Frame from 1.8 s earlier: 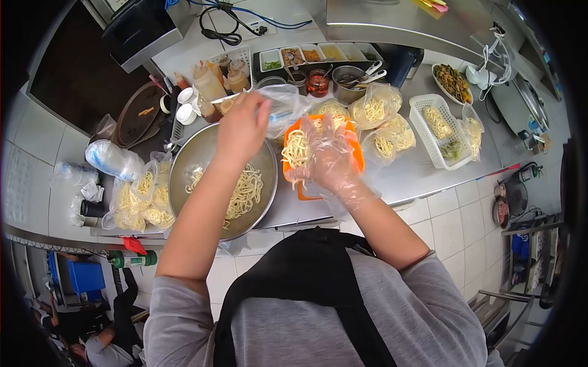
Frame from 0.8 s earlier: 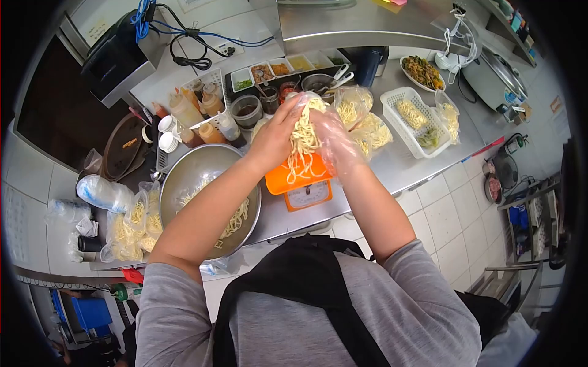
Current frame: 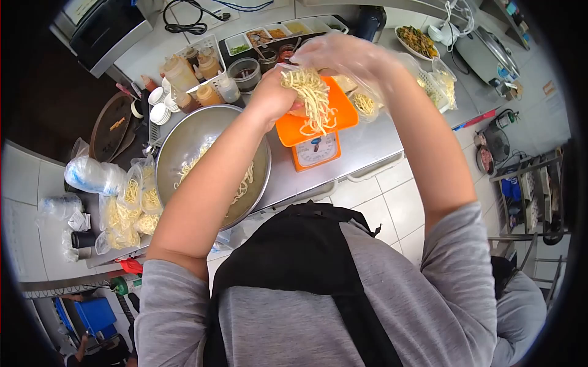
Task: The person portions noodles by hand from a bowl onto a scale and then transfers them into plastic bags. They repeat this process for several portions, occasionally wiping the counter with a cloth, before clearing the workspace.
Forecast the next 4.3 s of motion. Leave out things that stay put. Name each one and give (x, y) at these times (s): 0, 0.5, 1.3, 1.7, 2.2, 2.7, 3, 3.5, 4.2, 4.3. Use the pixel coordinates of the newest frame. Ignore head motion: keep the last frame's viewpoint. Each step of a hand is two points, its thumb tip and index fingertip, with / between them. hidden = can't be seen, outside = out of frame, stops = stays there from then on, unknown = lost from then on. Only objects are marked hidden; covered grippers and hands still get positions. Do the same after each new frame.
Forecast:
clear plastic bag: (296, 90) (302, 90) (287, 92) (314, 65) (427, 75) (425, 85) (419, 82) (406, 83) stops
portion of noodles: (309, 95) (306, 77) (287, 96) (310, 72) (424, 84) (424, 85) (416, 85) (402, 87) stops
portion of noodles: hidden hidden hidden hidden hidden hidden hidden (204, 183) (143, 30) (151, 22)
left hand: (296, 91)/(290, 67) (285, 81)/(290, 50) (268, 60)/(265, 35) (312, 6)/outside (366, 38)/(365, 15) (169, 193)/(162, 180) (166, 217)/(154, 205) (179, 214)/(165, 201) (192, 184)/(152, 155) (200, 182)/(160, 151)
right hand: (303, 78)/(303, 58) (316, 68)/(316, 52) (313, 87)/(297, 51) (408, 4)/outside (440, 54)/(439, 48) (436, 66)/(436, 62) (431, 62)/(434, 58) (210, 185)/(199, 159) (93, 16)/outside unknown

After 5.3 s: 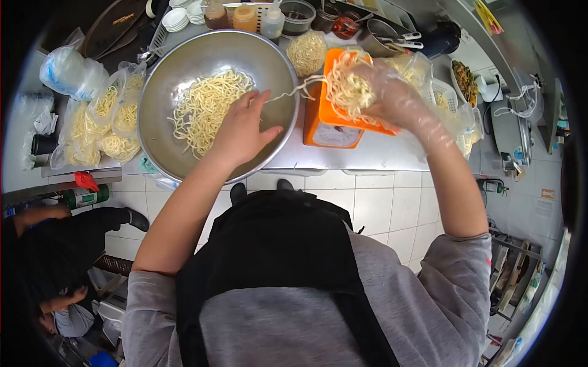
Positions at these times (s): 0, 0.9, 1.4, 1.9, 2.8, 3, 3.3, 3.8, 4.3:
portion of noodles: (351, 87) (366, 92) stops
small bunch of noodle strands: hidden hidden (220, 102) outside (424, 78) (422, 86) (387, 86) hidden hidden
left hand: (277, 130)/(267, 94) (168, 138)/(157, 115) (170, 133)/(156, 108) (255, 70)/(253, 60) (428, 81)/(418, 73) (423, 80)/(412, 71) (389, 91)/(389, 77) (179, 41)/(178, 24) (73, 87)/(66, 68)
right hand: (369, 107)/(358, 72) (237, 125)/(234, 77) (205, 73)/(217, 68) unknown

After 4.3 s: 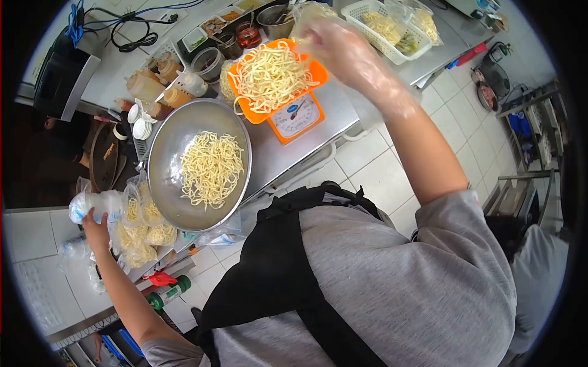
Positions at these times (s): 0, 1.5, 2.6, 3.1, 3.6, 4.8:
clear plastic bag: hidden (38, 241) (194, 187) (219, 172) (215, 48) (148, 107)
portion of noodles: (272, 77) (272, 77) (272, 77) (272, 77) (256, 85) (159, 108)
left hand: (103, 215)/(90, 206) (52, 255)/(44, 253) (175, 211)/(173, 215) (188, 186)/(193, 181) (209, 55)/(196, 51) (158, 119)/(122, 101)
right hand: (304, 46)/(304, 32) (218, 151)/(222, 141) (177, 192)/(160, 174) (225, 153)/(216, 124) (271, 99)/(250, 80) (145, 121)/(145, 121)

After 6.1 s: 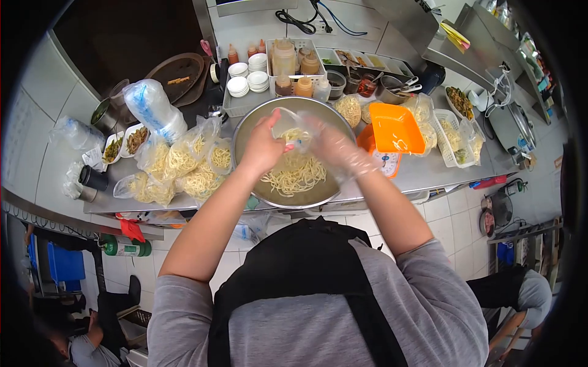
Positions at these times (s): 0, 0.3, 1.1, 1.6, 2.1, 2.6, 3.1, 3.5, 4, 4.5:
large steel bowl: (294, 152) (294, 152) (294, 152) (294, 152) (294, 155) (291, 154) (297, 156) (312, 153) (306, 152) (305, 155)
clear plastic bag: (294, 138) (303, 130) (464, 175) (467, 146) (462, 148) stops
portion of noodles: (294, 143) (302, 134) (464, 176) (465, 148) (461, 153) stops
portion of noodles: (296, 174) (296, 174) (296, 174) (296, 174) (285, 165) (297, 182) (298, 179) (371, 87) (387, 134) (394, 133)
left hand: (280, 141)/(278, 109) (297, 140)/(297, 106) (368, 129)/(370, 102) (278, 168)/(269, 149) (264, 186)/(248, 169) (258, 183)/(240, 162) (259, 181)/(246, 158) (276, 178)/(265, 155) (272, 177)/(260, 156) (268, 179)/(253, 159)
right hand: (309, 138)/(308, 107) (307, 99)/(301, 75) (477, 164)/(474, 155) (475, 142)/(475, 139) (287, 151)/(294, 121) (288, 201)/(280, 177) (291, 176)/(282, 163) (368, 76)/(363, 67) (401, 137)/(381, 132) (398, 115)/(387, 98)

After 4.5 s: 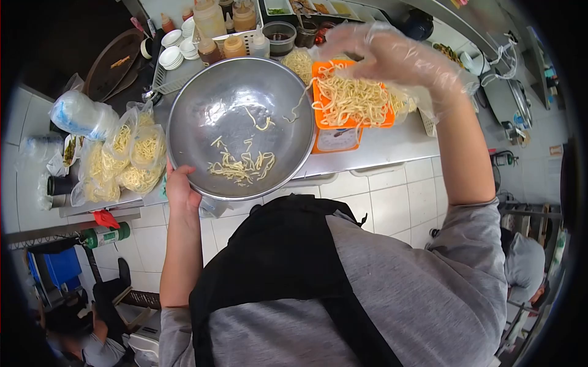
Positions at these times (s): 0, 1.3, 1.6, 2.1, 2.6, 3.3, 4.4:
large steel bowl: (242, 128) (226, 132) stops
small bunch of noodle strands: (242, 166) (261, 146) (245, 185) (327, 63) hidden hidden hidden
left hand: (192, 169)/(178, 145) (177, 169)/(162, 136) (173, 170)/(157, 141) (177, 176)/(162, 150) (292, 107)/(289, 87) (377, 78)/(364, 68) (316, 163)/(314, 153)
right hand: (341, 79)/(326, 54) (259, 132)/(260, 126) (240, 192)/(251, 182) (307, 64)/(305, 62) (339, 90)/(339, 77) (295, 175)/(285, 165) (418, 86)/(422, 76)

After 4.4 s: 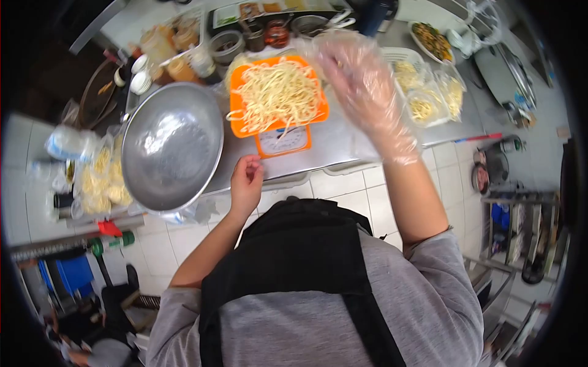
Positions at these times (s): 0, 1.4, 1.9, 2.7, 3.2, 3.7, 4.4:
pinch of noodle strands: hidden hidden (476, 79) (472, 77) (469, 76) (507, 56) (281, 57)
left hand: (261, 168)/(258, 159) (323, 177)/(321, 172) (332, 167)/(330, 161) (324, 172)/(322, 165) (333, 172)/(332, 165) (352, 157)/(350, 150) (303, 139)/(266, 116)
right hand: (319, 65)/(320, 51) (463, 80)/(463, 80) (481, 73)/(478, 73) (451, 78)/(449, 76) (475, 71)/(473, 74) (511, 60)/(506, 55) (299, 77)/(292, 70)

